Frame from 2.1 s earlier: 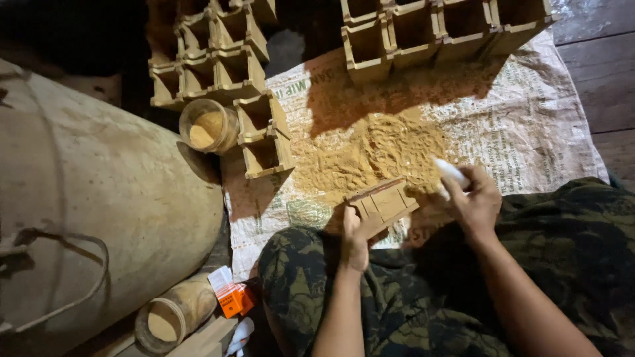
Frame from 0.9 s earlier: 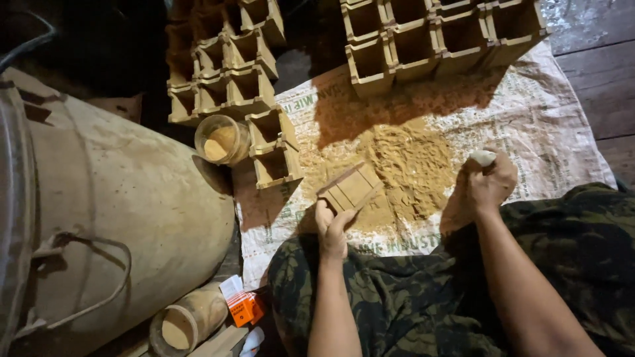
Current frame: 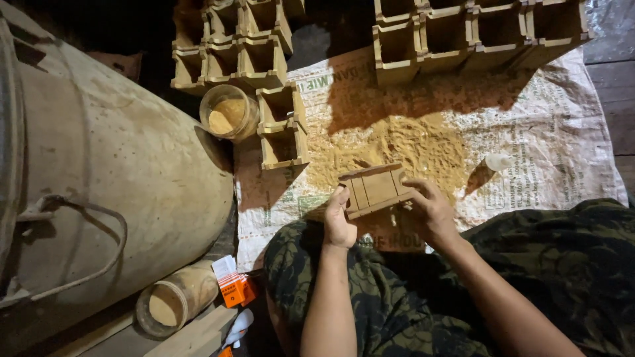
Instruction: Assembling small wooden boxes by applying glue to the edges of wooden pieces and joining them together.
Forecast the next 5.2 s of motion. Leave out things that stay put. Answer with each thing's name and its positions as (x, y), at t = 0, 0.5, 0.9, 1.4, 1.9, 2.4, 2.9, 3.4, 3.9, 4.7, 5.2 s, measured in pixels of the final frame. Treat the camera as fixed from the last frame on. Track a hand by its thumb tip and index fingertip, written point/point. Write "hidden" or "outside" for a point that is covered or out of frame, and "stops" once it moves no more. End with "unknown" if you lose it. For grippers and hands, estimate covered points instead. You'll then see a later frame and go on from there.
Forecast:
small grooved wooden box: (376, 189) (381, 193) (382, 196) (369, 187) (350, 176) (358, 181) (363, 180) (367, 181) (370, 181) stops
left hand: (347, 194)/(352, 185) (317, 189)/(350, 200) (326, 188)/(341, 213) (346, 184)/(347, 197) (315, 171)/(324, 171) (331, 180)/(326, 169) (333, 181)/(336, 171) (337, 184)/(340, 176) (340, 186)/(346, 177) (341, 186)/(346, 176) (351, 193)/(350, 180)
right hand: (402, 204)/(400, 200) (405, 184)/(401, 203) (426, 169)/(426, 197) (412, 171)/(405, 176) (400, 190)/(391, 178) (404, 186)/(404, 182) (393, 188)/(395, 181) (393, 197)/(398, 181) (392, 199)/(400, 183) (396, 190)/(400, 181) (387, 204)/(403, 183)

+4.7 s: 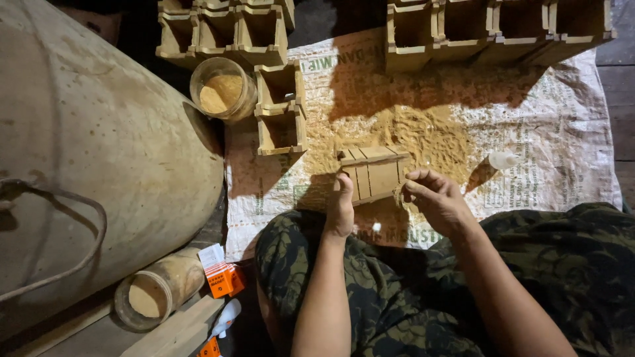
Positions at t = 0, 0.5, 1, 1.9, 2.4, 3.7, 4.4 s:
right hand: (404, 185)/(408, 176) (393, 199)/(411, 178) (403, 185)/(410, 174) (420, 187)/(426, 185) (412, 179)/(415, 178) (412, 186)/(422, 163) (418, 184)/(422, 182)

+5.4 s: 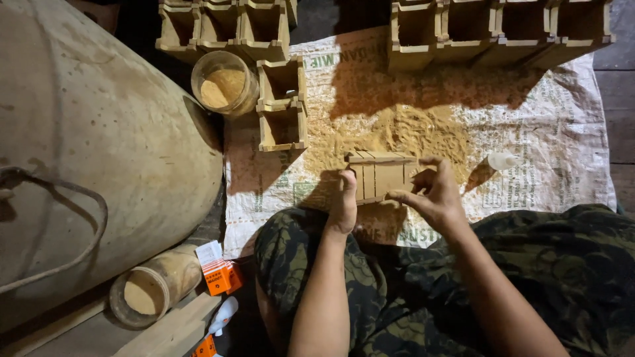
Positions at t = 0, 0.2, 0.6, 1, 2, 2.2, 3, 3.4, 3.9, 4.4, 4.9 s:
left hand: (348, 176)/(350, 165) (347, 178)/(354, 166) (345, 167)/(351, 155) (335, 169)/(342, 160) (363, 162)/(360, 159) (357, 166)/(362, 163) (361, 172)/(368, 169) (364, 179)/(365, 170) (353, 178)/(368, 180) (353, 172)/(372, 191) (352, 175)/(363, 170)
right hand: (392, 195)/(424, 162) (392, 197)/(424, 155) (407, 175)/(422, 156) (428, 193)/(428, 182) (385, 201)/(394, 191) (381, 199)/(395, 185) (379, 197)/(392, 176) (432, 193)/(432, 188) (429, 188)/(431, 190) (383, 202)/(391, 193) (375, 202)/(389, 190)

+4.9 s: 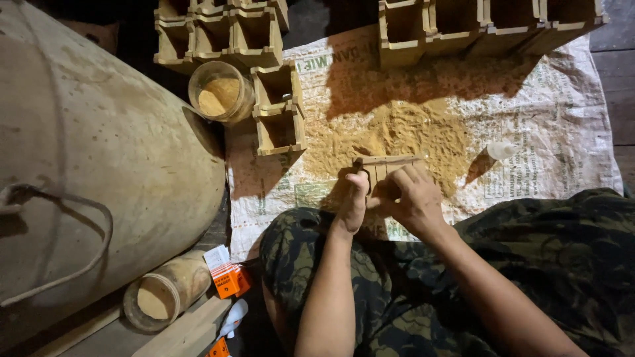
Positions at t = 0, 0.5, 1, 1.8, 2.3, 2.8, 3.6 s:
left hand: (351, 174)/(363, 169) (355, 179)/(365, 168) (350, 179)/(368, 171) (355, 178)/(371, 185) (357, 176)/(371, 176) (357, 180)/(363, 169) (364, 174)/(362, 190)
right hand: (374, 200)/(387, 187) (429, 169)/(439, 166) (420, 191)/(428, 175) (412, 194)/(428, 173) (412, 204)/(427, 175) (400, 199)/(426, 174) (399, 188)/(419, 162)

